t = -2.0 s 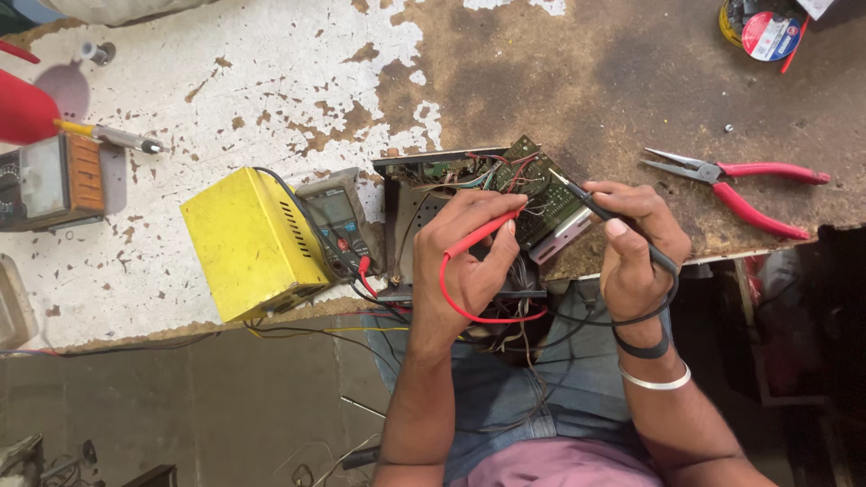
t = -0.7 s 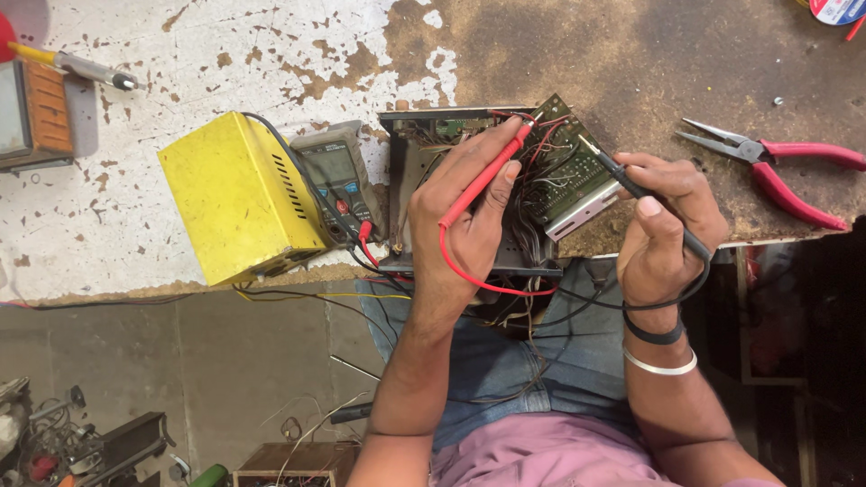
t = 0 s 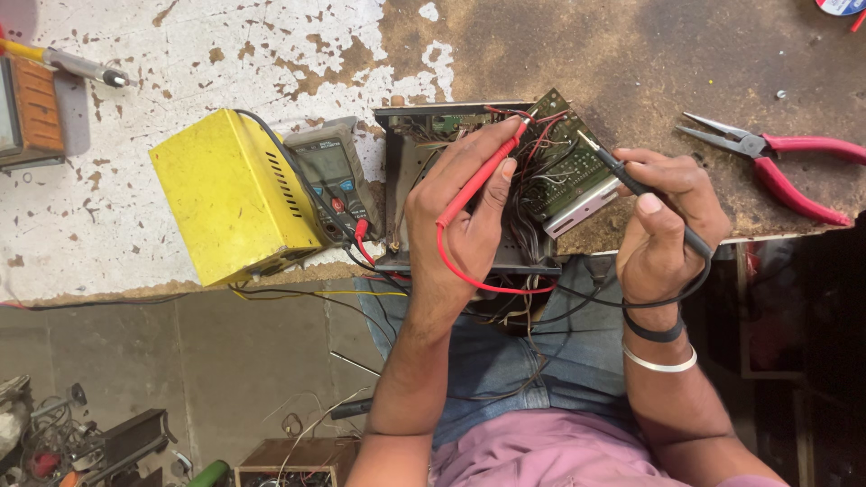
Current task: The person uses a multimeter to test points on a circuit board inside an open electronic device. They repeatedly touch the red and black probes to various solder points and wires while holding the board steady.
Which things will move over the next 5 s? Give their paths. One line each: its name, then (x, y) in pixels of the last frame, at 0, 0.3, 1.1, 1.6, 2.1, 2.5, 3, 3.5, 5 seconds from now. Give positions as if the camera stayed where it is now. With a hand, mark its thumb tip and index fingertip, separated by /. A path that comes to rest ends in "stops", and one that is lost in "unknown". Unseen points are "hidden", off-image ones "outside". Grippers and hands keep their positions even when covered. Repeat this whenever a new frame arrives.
left hand: (510, 161)/(512, 121) (511, 160)/(509, 121) (502, 162)/(500, 131) (502, 164)/(498, 130) (504, 162)/(502, 130) (504, 162)/(502, 130) (504, 161)/(500, 132) stops

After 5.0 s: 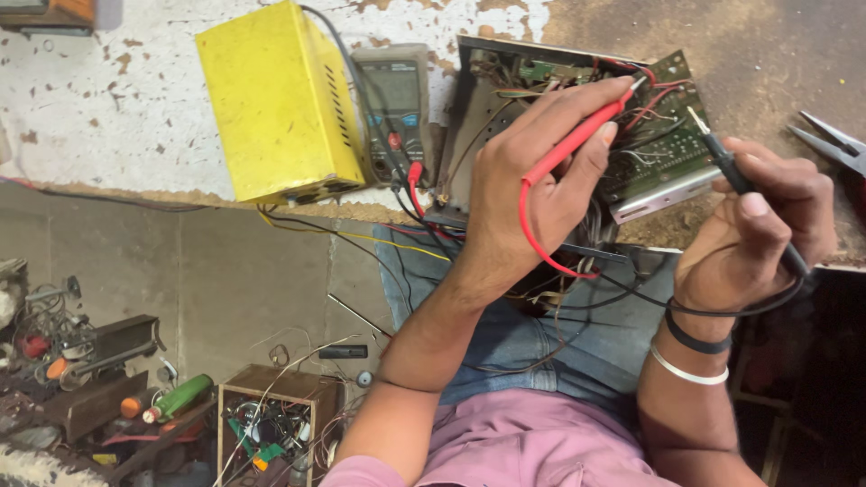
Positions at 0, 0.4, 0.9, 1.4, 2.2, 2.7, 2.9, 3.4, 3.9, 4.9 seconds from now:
black multimeter probe: (748, 192) (752, 191) (749, 190) (745, 188) (748, 201) (747, 200) (745, 196) (748, 187) (748, 154) (751, 156)
right hand: (758, 197)/(747, 174) (766, 202)/(761, 171) (737, 207)/(729, 180) (756, 203)/(754, 171) (763, 206)/(759, 183) (759, 209)/(756, 184) (763, 205)/(753, 187) (770, 204)/(749, 161) (805, 206)/(755, 177) (784, 190)/(751, 150)

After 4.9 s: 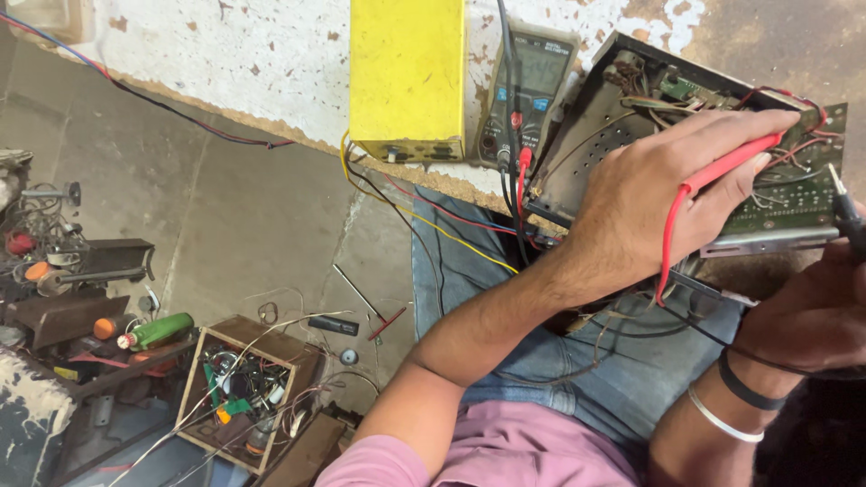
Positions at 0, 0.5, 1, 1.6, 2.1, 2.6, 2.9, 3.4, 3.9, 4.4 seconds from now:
red multimeter probe: (733, 160) (735, 153) (735, 154) (750, 141) (744, 143) (747, 140) (738, 146) (754, 148) stops
black multimeter probe: (852, 226) (843, 207) (848, 228) (850, 256) (846, 252) (852, 252) (849, 254) (862, 256) stops
left hand: (764, 170)/(777, 128) (763, 162)/(781, 118) (771, 156)/(785, 115) (795, 135)/(821, 91) (791, 137)/(817, 94) (789, 138)/(813, 96) (786, 139)/(810, 97) (804, 140)/(833, 96) (800, 141)/(824, 99) (797, 142)/(824, 99)
right hand: outside/(853, 219) outside/(843, 261) outside/(846, 227) (852, 264)/(846, 236) (853, 259)/(842, 231) (852, 262)/(847, 236) (856, 264)/(848, 238) (861, 269)/(863, 235) outside/(858, 239) outside/(857, 241)

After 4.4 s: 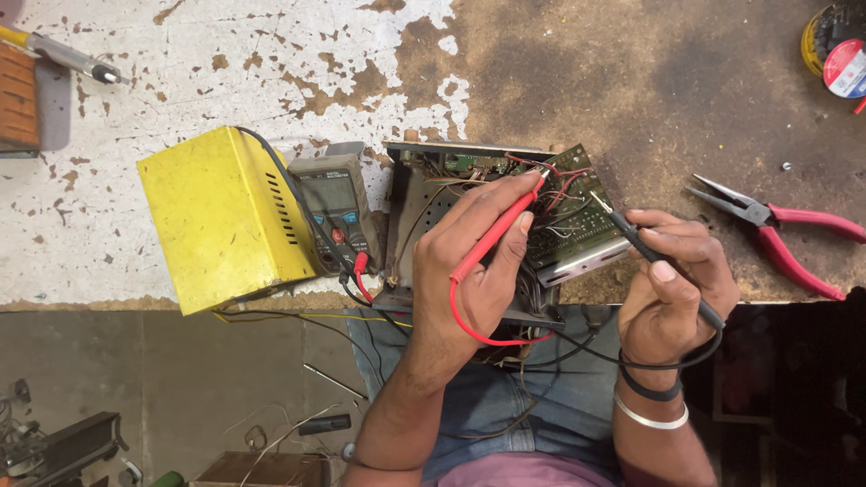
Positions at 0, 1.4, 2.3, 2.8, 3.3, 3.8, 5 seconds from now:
black multimeter probe: (656, 260) (653, 259) (669, 266) (664, 266) (664, 267) (655, 262) (670, 278)

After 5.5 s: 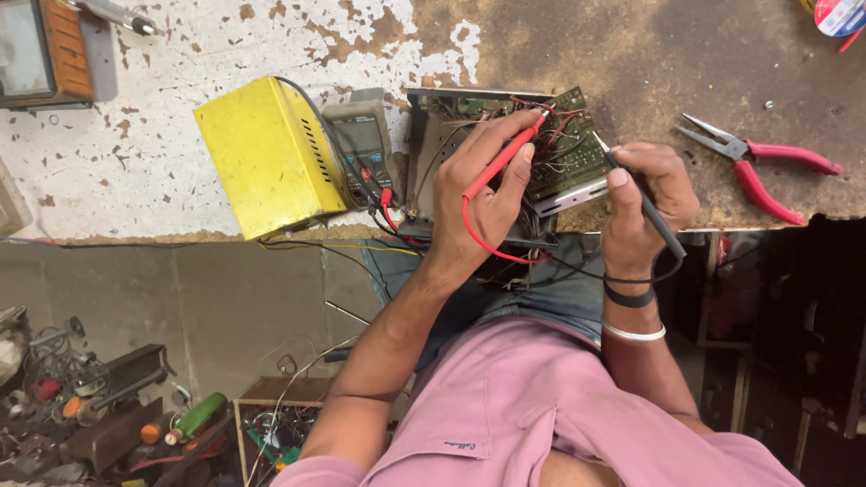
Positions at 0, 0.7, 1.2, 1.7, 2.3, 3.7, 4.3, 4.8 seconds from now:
red multimeter probe: (503, 158) (501, 156) (499, 164) (497, 164) (486, 185) (487, 193) stops
black multimeter probe: (640, 196) (646, 196) (639, 196) (638, 200) (632, 206) (592, 197) (600, 193) (598, 191)
green circuit board: (570, 152) (570, 152) (570, 152) (570, 152) (570, 152) (554, 163) stops
left hand: (526, 149)/(530, 115) (526, 146)/(529, 117) (523, 150)/(525, 122) (524, 151)/(524, 124) (521, 161)/(511, 135) (521, 171)/(517, 154) stops
right hand: (613, 172)/(622, 161) (619, 169)/(623, 160) (611, 169)/(615, 159) (614, 175)/(617, 165) (607, 175)/(617, 165) (561, 165)/(576, 156) (570, 161)/(579, 154) (569, 161)/(579, 154)

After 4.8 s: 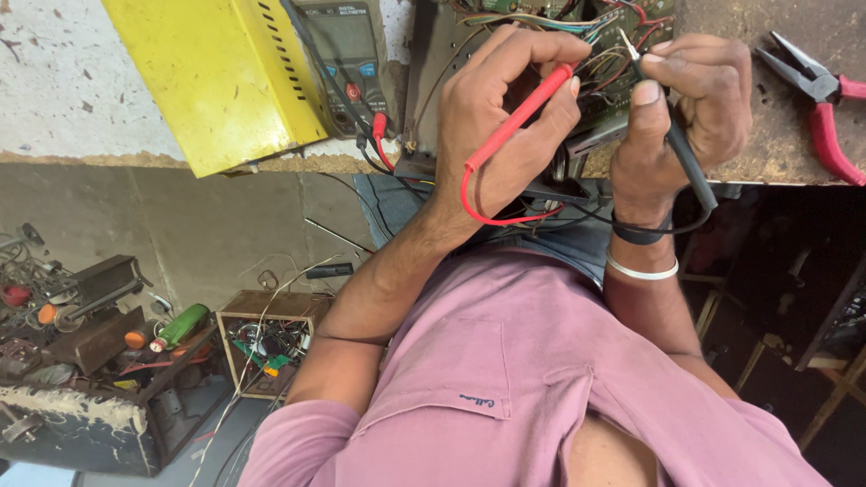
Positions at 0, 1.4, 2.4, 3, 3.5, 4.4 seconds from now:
left hand: (570, 84)/(573, 58) (572, 87)/(579, 49) (589, 74)/(584, 39) (585, 73)/(580, 46) (578, 81)/(575, 55) (595, 88)/(591, 62)

